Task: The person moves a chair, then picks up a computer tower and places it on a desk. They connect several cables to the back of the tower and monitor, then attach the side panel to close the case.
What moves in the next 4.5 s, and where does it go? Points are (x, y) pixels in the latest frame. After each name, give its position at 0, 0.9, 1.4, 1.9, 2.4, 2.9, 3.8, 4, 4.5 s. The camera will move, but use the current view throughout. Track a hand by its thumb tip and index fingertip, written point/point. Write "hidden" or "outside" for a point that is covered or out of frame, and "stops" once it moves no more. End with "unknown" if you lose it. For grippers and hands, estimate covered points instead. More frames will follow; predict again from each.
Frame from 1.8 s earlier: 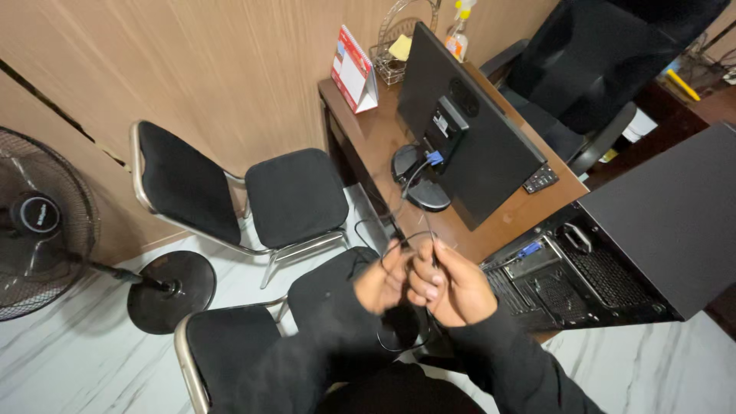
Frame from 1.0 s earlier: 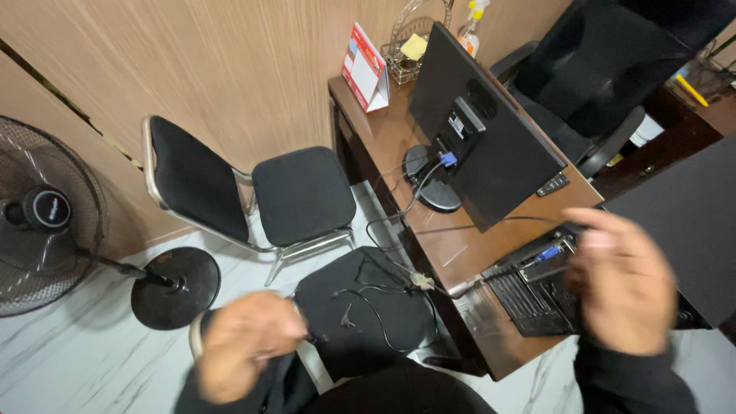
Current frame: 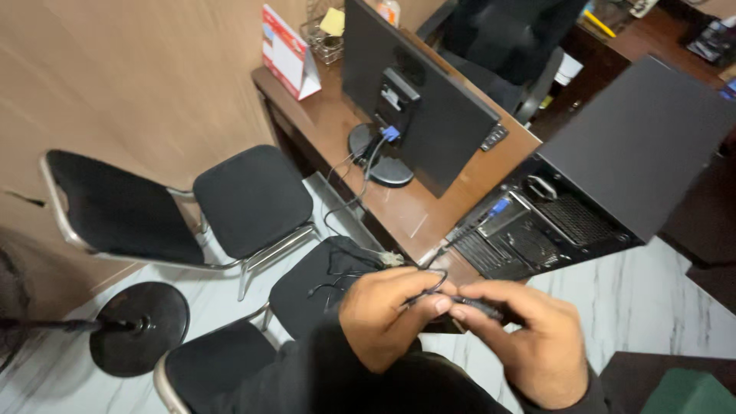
thin black USB cable: (437, 287) (477, 221) (474, 213) (492, 214) (497, 209) (494, 230) (602, 243) (640, 283) (611, 329)
left hand: (450, 307)/(452, 288) (501, 221)/(505, 217) (493, 212)/(492, 208) (503, 210)/(497, 204) (509, 210)/(500, 200) (464, 186)/(485, 171) (609, 272)/(608, 229) (620, 288)/(659, 258) (734, 320)/outside
right hand: (461, 318)/(463, 293) (571, 204)/(576, 188) (575, 189)/(567, 166) (574, 190)/(565, 166) (582, 188)/(569, 165) (514, 267)/(495, 255) (611, 254)/(615, 248) (629, 279)/(633, 261) (631, 333)/(630, 304)

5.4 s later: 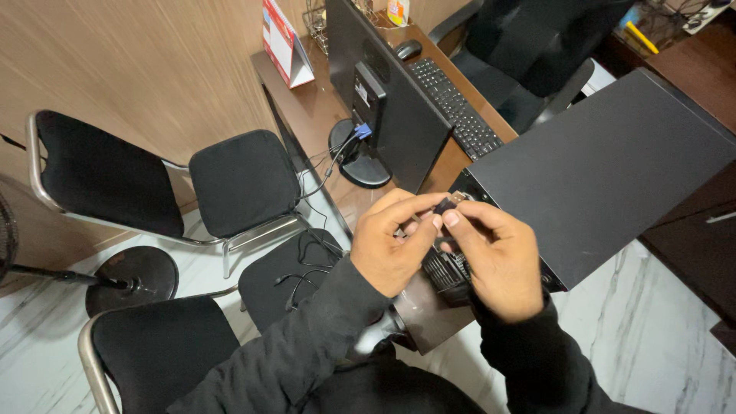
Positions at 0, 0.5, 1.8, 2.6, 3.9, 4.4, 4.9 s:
thin black USB cable: (440, 208) (443, 221) (428, 224) (434, 211) (395, 246) stops
left hand: (433, 225)/(443, 200) (431, 232)/(442, 214) (439, 222)/(435, 216) (441, 222)/(436, 221) (290, 313)/(279, 305) (314, 286)/(298, 279) (312, 295)/(306, 283)
right hand: (448, 216)/(437, 207) (456, 232)/(454, 213) (503, 206)/(500, 187) (487, 220)/(490, 196) (373, 307)/(372, 296) (349, 246)/(341, 255) (352, 229)/(343, 248)

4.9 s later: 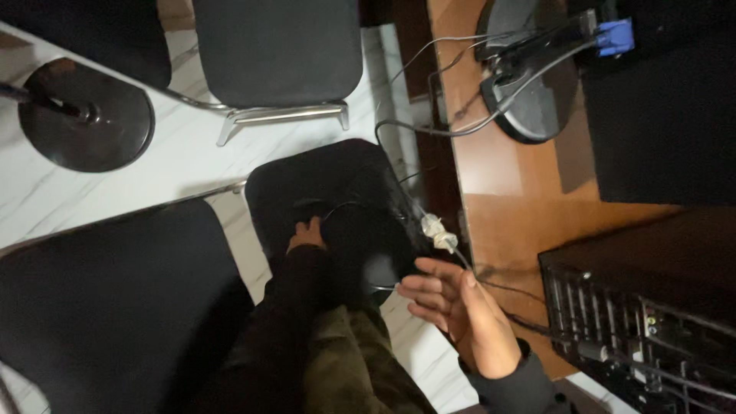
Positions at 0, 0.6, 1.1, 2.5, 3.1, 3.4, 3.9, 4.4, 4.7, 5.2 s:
thick black power cable: (339, 209) (367, 286) hidden (434, 382) hidden hidden outside outside outside outside
left hand: (321, 239)/(318, 219) (370, 289)/(388, 238) outside outside unknown
right hand: (474, 268)/(425, 263) (409, 296)/(394, 227) unknown

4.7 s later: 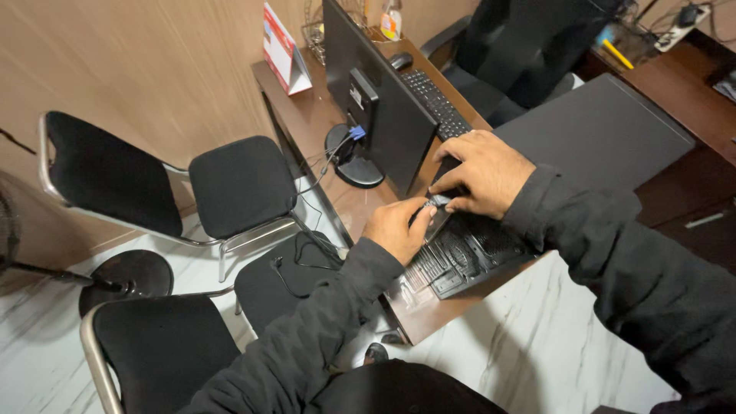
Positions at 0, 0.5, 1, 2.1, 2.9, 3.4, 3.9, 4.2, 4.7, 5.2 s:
thick black power cable: (428, 205) (425, 196) (430, 200) (435, 199) (384, 256) hidden hidden hidden hidden hidden
left hand: (431, 207)/(430, 206) (430, 201)/(423, 198) (437, 202)/(432, 195) (444, 200)/(437, 198) (373, 299)/(360, 269) outside unknown
right hand: (451, 210)/(436, 190) (446, 205)/(435, 185) (449, 204)/(441, 188) (449, 205)/(445, 190) (426, 243)/(404, 192) (109, 388)/(91, 403) outside outside unknown

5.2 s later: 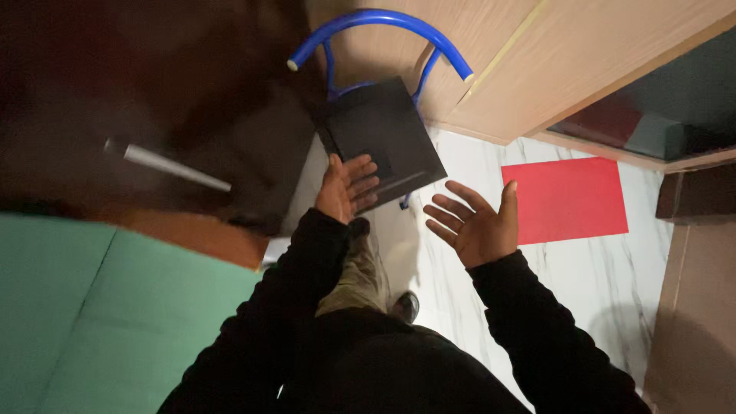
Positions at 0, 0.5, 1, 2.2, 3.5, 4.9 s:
black vented case side panel: (379, 144) (375, 151) (373, 161) (453, 170) outside outside
left hand: (332, 160)/(366, 161) (340, 142)/(330, 150) (359, 182)/(348, 182) (447, 120)/(429, 83) outside outside
right hand: (519, 186)/(447, 189) (459, 107)/(412, 124) (457, 92)/(413, 115) (517, 161)/(521, 153) outside outside

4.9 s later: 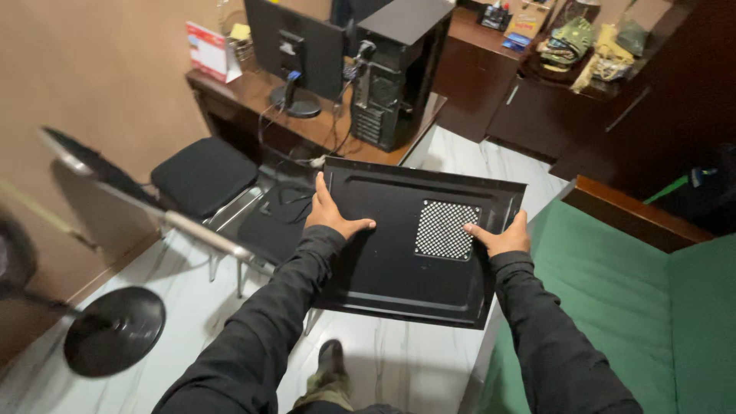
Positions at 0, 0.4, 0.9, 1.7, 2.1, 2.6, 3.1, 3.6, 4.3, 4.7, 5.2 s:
black vented case side panel: (412, 244) (411, 194) (410, 145) (475, 64) (487, 53) (501, 53) (508, 49) (483, 16) (455, 34) (458, 18) (446, 23)
left hand: (372, 225)/(313, 171) (379, 174)/(333, 126) (375, 124)/(339, 86) (395, 88)/(392, 81) (470, 91)/(470, 74) (504, 70)/(496, 45) (495, 34)/outside outside (434, 42)/(415, 39) (453, 44)/(421, 38) (434, 31)/(428, 36)
right hand: (467, 226)/(511, 215) (465, 185)/(506, 177) (456, 137)/(489, 128) (512, 34)/(520, 13) (505, 25)/(506, 9) (500, 32)/(514, 6) (518, 43)/(506, 43) (486, 11)/outside (461, 1)/outside outside outside

